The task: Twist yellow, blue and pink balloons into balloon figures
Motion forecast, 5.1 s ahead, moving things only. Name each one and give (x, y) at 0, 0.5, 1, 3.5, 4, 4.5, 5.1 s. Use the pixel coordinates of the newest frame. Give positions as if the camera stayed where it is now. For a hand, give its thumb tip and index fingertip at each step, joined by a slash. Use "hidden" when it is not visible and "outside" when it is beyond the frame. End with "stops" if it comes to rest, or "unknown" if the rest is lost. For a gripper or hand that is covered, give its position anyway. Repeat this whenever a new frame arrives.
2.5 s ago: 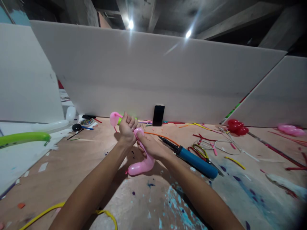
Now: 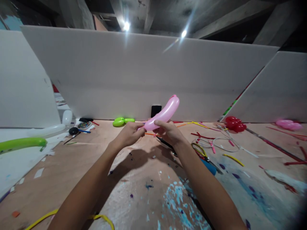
long pink twisting balloon: (163, 115) (161, 117) (159, 114) (141, 115) (156, 138) (164, 159) (143, 133)
left hand: (145, 129)/(144, 136) (152, 133)/(152, 126) (152, 130)/(153, 137) (149, 122)/(149, 124) unknown
right hand: (155, 122)/(156, 119) (156, 117)/(159, 120) (152, 124)/(153, 121) (145, 132)/(142, 132) (137, 141)/(134, 140) (135, 139)/(133, 140) (143, 131)/(144, 133)

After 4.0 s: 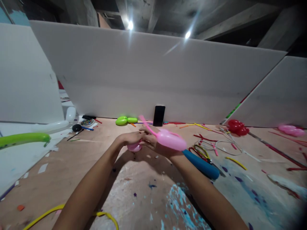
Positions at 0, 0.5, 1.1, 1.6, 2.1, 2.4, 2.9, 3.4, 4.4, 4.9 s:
long pink twisting balloon: (161, 139) (169, 160) (147, 133) (155, 153) (158, 147) (154, 149) (154, 156) (150, 143) (160, 151) (148, 159)
right hand: (142, 141)/(139, 139) (141, 138)/(138, 139) (148, 131)/(149, 133) (147, 130)/(147, 135) (157, 121)/(159, 128) (155, 121)/(157, 128) (154, 127)/(153, 129) (156, 125)/(154, 127) (157, 122)/(156, 125) (153, 129)/(149, 129)

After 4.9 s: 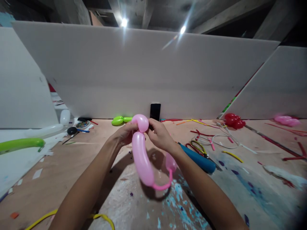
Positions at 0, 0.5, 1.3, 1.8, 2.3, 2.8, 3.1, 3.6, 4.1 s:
long pink twisting balloon: (141, 158) (124, 153) (142, 150) (145, 151) (149, 149) (146, 144) (146, 149) (144, 136) (140, 149)
right hand: (146, 128)/(142, 128) (145, 127)/(144, 129) (142, 126)/(144, 121) (150, 119)/(155, 116) (148, 125)/(145, 124) (149, 122)/(148, 124) (147, 121)/(146, 125) (149, 122)/(147, 124) (148, 127)/(145, 125)

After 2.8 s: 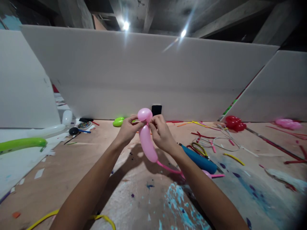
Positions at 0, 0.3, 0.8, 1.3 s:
long pink twisting balloon: (148, 145) (147, 150) (146, 137) (142, 149)
left hand: (148, 123)/(148, 119) (148, 126)/(147, 121) (149, 124)/(145, 122) (149, 127)/(148, 127)

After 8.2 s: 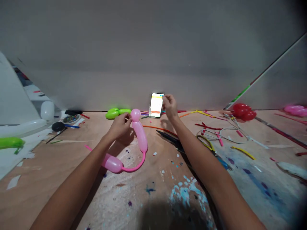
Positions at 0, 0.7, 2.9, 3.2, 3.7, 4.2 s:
long pink twisting balloon: (141, 137) (127, 141) (149, 143) (157, 144) (139, 140) (131, 140)
left hand: (133, 119)/(133, 120) (134, 116)/(133, 118) (137, 123)/(139, 122) (139, 126)/(144, 124) (139, 119)/(138, 117) (142, 123)/(141, 120)
right hand: (161, 99)/(161, 98) (139, 122)/(137, 114) (138, 120)/(133, 119) (144, 118)/(138, 121) (140, 128)/(137, 122) (142, 123)/(138, 122)

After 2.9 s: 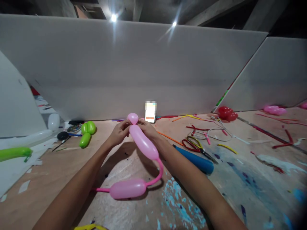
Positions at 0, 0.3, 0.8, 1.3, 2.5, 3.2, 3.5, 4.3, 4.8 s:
long pink twisting balloon: (143, 142) (150, 143) (135, 140) (128, 141) (133, 142) (132, 142) (132, 141) (135, 140) (136, 130)
left hand: (133, 126)/(135, 127) (135, 129)/(139, 127) (134, 124)/(134, 122) (137, 126)/(137, 125) (138, 127)/(138, 124) (139, 127)/(139, 122) (136, 124)/(139, 125) (137, 129)/(132, 118) (130, 121)/(131, 120)
right hand: (133, 124)/(130, 124) (138, 122)/(134, 125) (135, 130)/(133, 126) (137, 126)/(134, 126) (137, 125)/(136, 126) (139, 125)/(138, 126) (138, 125)/(136, 124) (138, 123)/(140, 119) (130, 133)/(131, 132)

